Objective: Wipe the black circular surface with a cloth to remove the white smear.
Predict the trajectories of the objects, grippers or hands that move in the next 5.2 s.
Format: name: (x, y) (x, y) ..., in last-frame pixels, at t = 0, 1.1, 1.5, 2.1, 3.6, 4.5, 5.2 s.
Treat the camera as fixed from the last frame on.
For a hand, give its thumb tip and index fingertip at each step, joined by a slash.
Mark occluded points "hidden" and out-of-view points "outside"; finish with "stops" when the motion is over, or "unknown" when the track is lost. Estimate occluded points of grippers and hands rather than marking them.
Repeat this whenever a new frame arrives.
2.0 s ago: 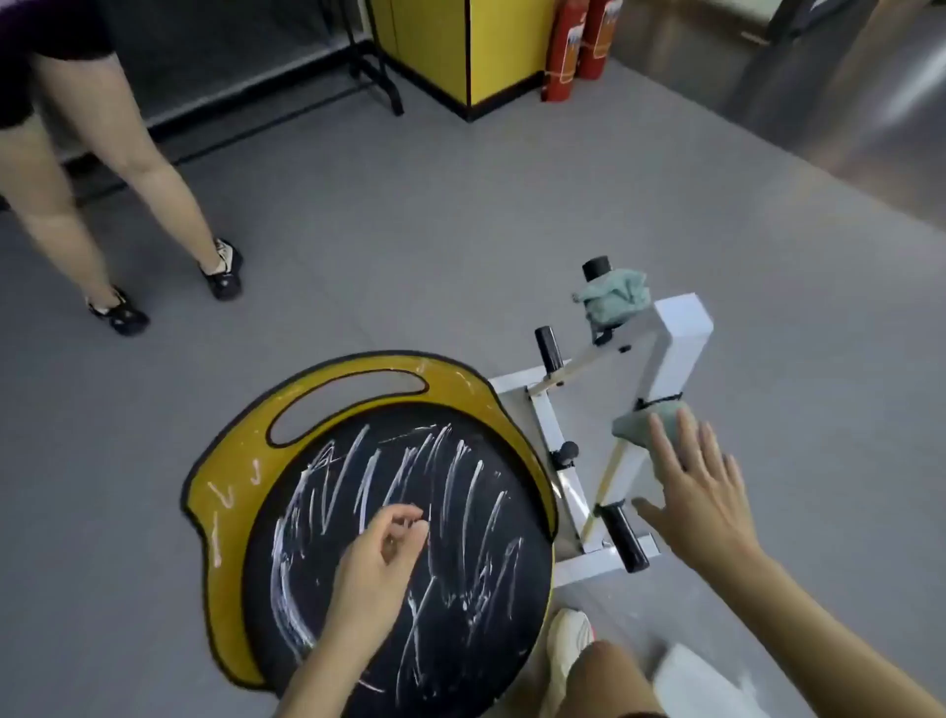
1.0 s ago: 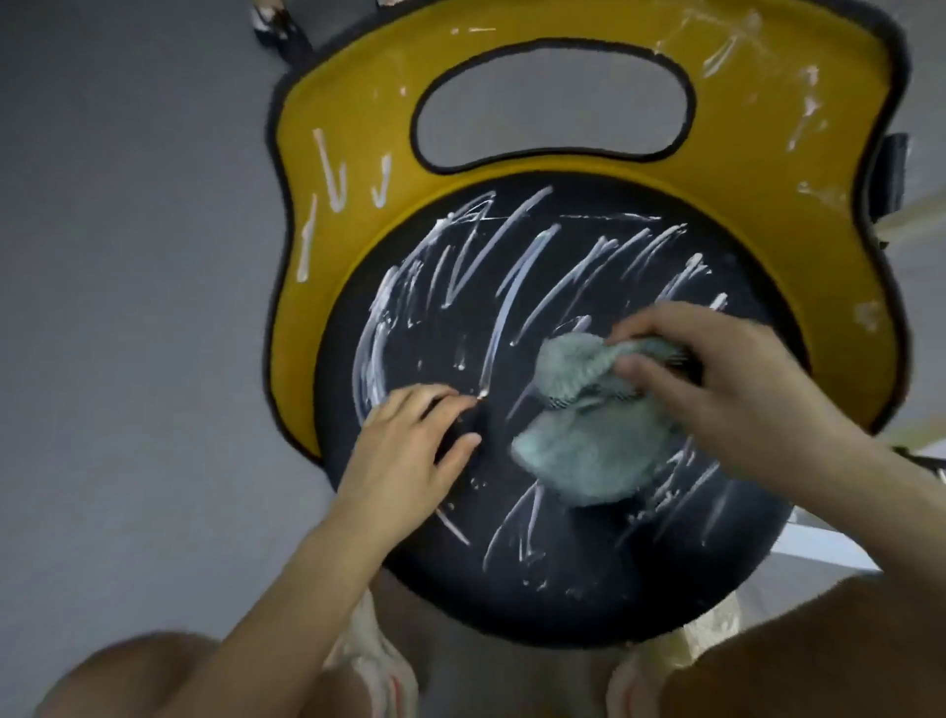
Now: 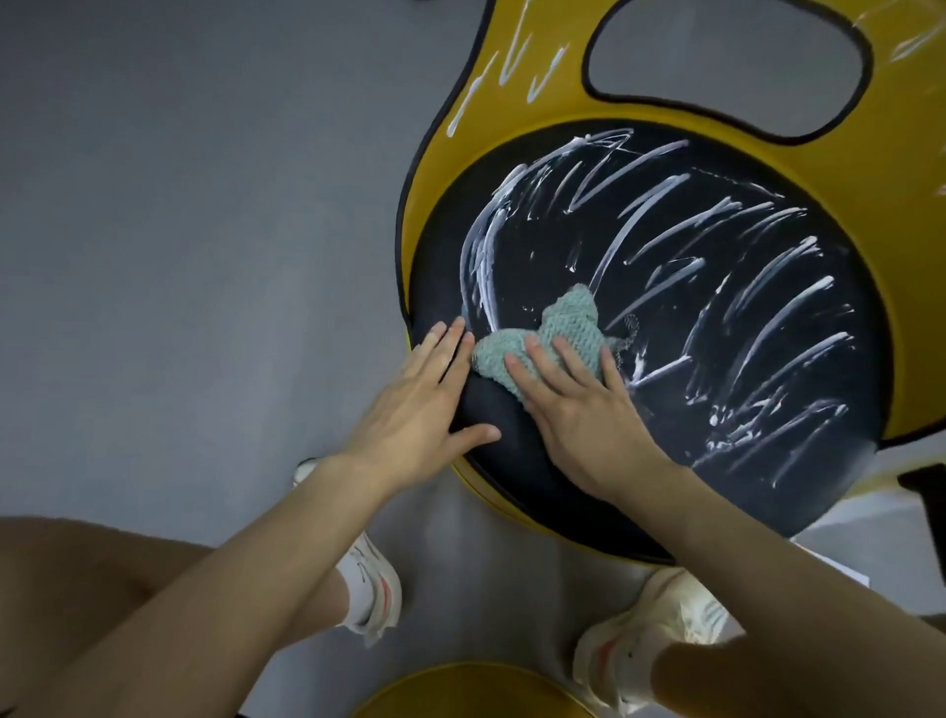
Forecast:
light green cloth: (547, 343) (528, 360) (508, 311) (504, 350) (501, 306) (497, 308) (498, 289)
left hand: (499, 423)/(466, 324) (478, 405)/(434, 301) (479, 403)/(435, 300) (478, 403)/(437, 299) (478, 392)/(433, 291) (459, 366)/(432, 280) (478, 375)/(429, 283)
right hand: (536, 406)/(520, 358) (529, 442)/(510, 391) (497, 395)/(489, 331) (506, 428)/(485, 384) (482, 386)/(474, 335) (501, 368)/(462, 348) (481, 348)/(494, 304)

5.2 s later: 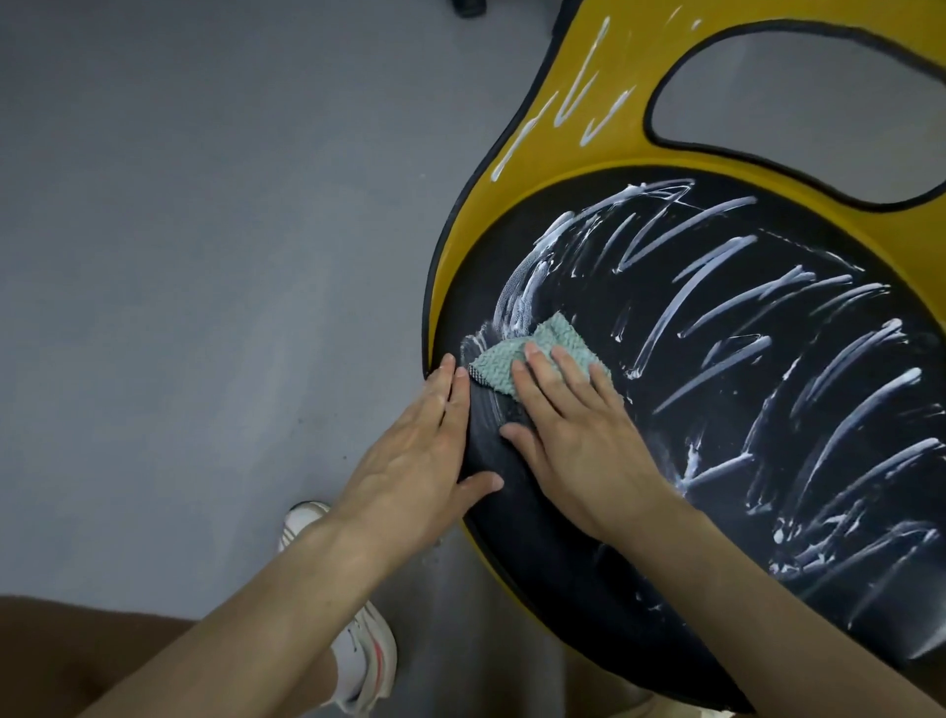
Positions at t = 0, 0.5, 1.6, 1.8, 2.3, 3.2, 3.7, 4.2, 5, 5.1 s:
light green cloth: (538, 360) (500, 329) (536, 394) (543, 397) (556, 367) (565, 375) (542, 328) (530, 301) (555, 301) (560, 334)
left hand: (508, 461)/(460, 348) (501, 464)/(447, 355) (507, 460)/(458, 346) (510, 460)/(462, 347) (515, 457)/(467, 343) (524, 415)/(494, 305) (522, 404)/(494, 306) (519, 404)/(488, 313) (520, 391)/(487, 308) (519, 392)/(488, 306)
right hand: (513, 427)/(530, 370) (473, 387)/(470, 339) (509, 467)/(502, 407) (520, 466)/(513, 410) (530, 430)/(526, 375) (541, 449)/(528, 396) (515, 382)/(504, 339) (508, 347)/(502, 309) (527, 352)/(530, 310) (533, 389)/(531, 343)

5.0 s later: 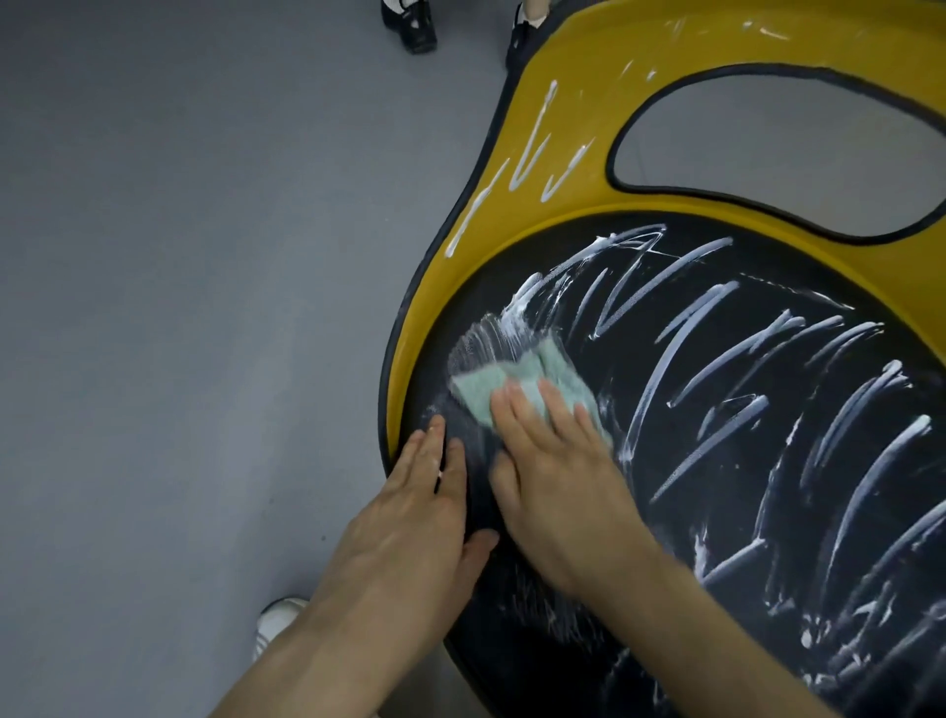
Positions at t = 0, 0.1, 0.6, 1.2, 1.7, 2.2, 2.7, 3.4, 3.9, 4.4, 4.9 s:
light green cloth: (529, 388) (538, 424) (552, 430) (548, 381) (558, 382) (561, 453) (535, 440) (500, 427) (544, 511) (551, 542) (538, 515)
left hand: (499, 501)/(453, 404) (497, 501)/(455, 401) (503, 483)/(462, 390) (512, 448)/(478, 362) (517, 430)/(488, 347) (489, 463)/(473, 388) (478, 516)/(466, 430) (484, 551)/(471, 455) (483, 544)/(472, 453) (481, 549)/(469, 453) (470, 552)/(460, 461)
right hand: (502, 456)/(503, 395) (513, 498)/(507, 433) (522, 502)/(520, 436) (525, 441)/(520, 387) (532, 442)/(527, 392) (539, 552)/(522, 468) (533, 529)/(505, 455) (524, 525)/(481, 448) (529, 606)/(506, 528) (517, 631)/(514, 558) (512, 609)/(502, 525)

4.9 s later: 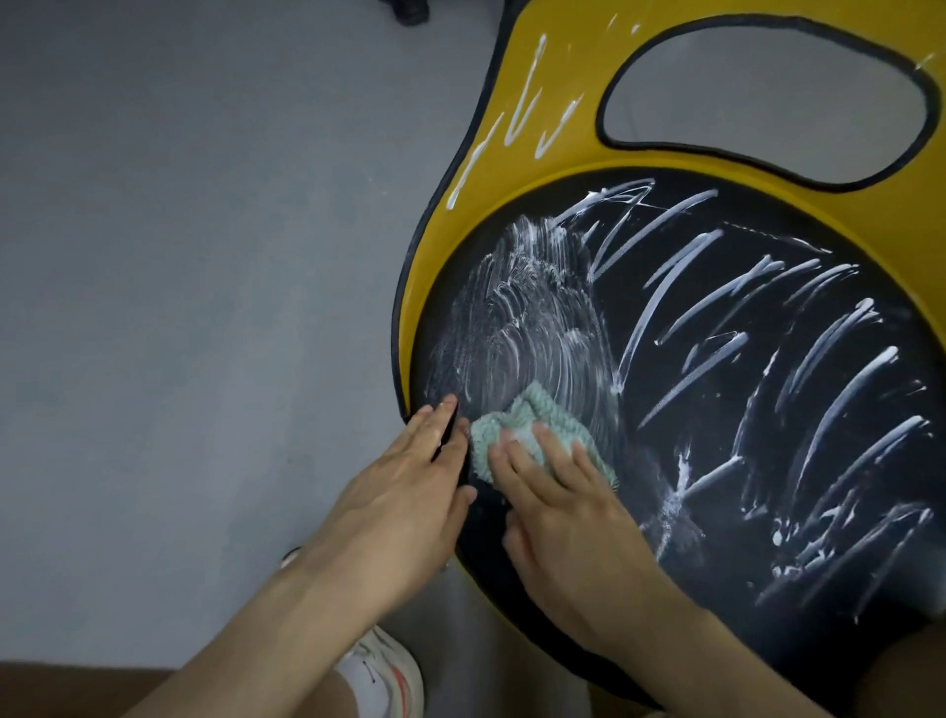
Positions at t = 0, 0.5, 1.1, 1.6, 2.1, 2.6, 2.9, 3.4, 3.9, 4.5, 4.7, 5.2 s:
light green cloth: (537, 438) (491, 379) (554, 391) (520, 381) (507, 315) (508, 318) (541, 470) (560, 447) (579, 323) (556, 263) (545, 234) (569, 202)
left hand: (476, 469)/(465, 393) (473, 466)/(464, 392) (479, 453)/(474, 379) (467, 452)/(463, 379) (460, 445)/(456, 374) (458, 455)/(455, 381) (457, 455)/(456, 382) (482, 425)/(485, 353) (515, 362)/(505, 300) (509, 378)/(501, 312) (503, 361)/(491, 299) (547, 341)/(529, 279)
right hand: (515, 516)/(504, 451) (486, 460)/(468, 402) (541, 463)/(533, 403) (503, 453)/(495, 384) (488, 376)/(482, 322) (497, 372)/(484, 316) (538, 554)/(508, 493) (554, 534)/(525, 467) (561, 382)/(548, 337) (530, 310)/(523, 263) (525, 277)/(517, 241) (550, 239)/(545, 202)

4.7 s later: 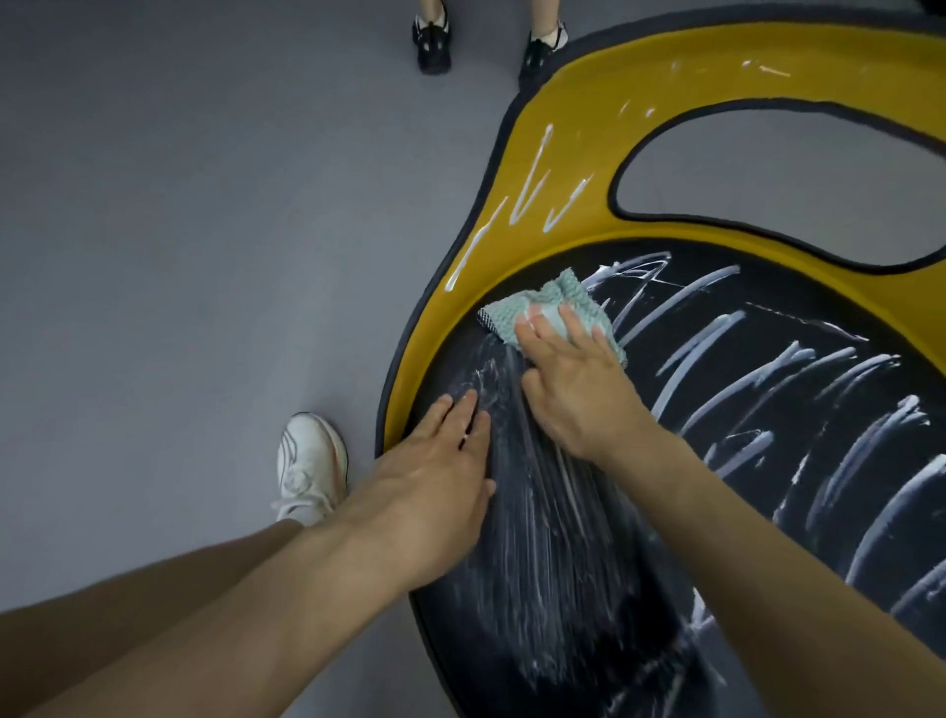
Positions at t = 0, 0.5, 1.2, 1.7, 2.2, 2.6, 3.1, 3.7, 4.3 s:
light green cloth: (551, 315) (578, 279) (606, 278) (629, 256) (671, 279) (618, 338) (537, 373) (506, 385) (615, 510)
left hand: (498, 460)/(489, 387) (548, 439)/(531, 365) (547, 435)/(535, 358) (563, 420)/(546, 353) (564, 412)/(551, 348) (558, 424)/(551, 353) (515, 508)/(487, 461) (508, 508)/(496, 420) (534, 502)/(518, 417)
right hand: (527, 363)/(522, 318) (557, 318)/(553, 276) (584, 322)/(579, 280) (606, 285)/(605, 253) (648, 313)/(646, 281) (614, 387)/(599, 340) (528, 439)/(504, 390) (515, 436)/(484, 386) (600, 594)/(583, 511)

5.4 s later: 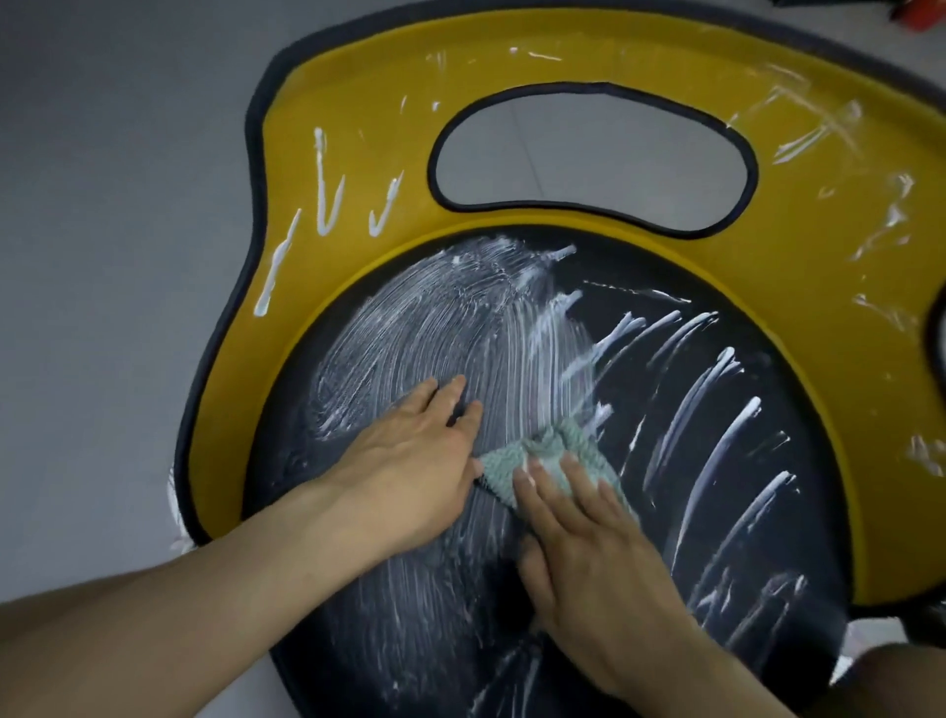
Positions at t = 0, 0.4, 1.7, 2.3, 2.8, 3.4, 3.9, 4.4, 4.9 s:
light green cloth: (554, 468) (558, 391) (477, 503) (477, 440) (417, 463) (333, 444) (374, 393) (428, 287) (481, 377)
left hand: (485, 446)/(480, 383) (446, 470)/(447, 399) (403, 503)/(407, 420) (425, 483)/(399, 379) (391, 545)/(310, 426) (371, 563)/(293, 464) (372, 545)/(304, 447) (357, 498)/(332, 424) (386, 461)/(360, 390)
right hand: (525, 543)/(525, 476) (531, 445)/(538, 386) (458, 590)/(446, 509) (445, 514)/(450, 439) (379, 550)/(392, 467) (311, 516)/(305, 455) (351, 449)/(355, 394) (401, 320)/(408, 284) (456, 433)/(453, 377)

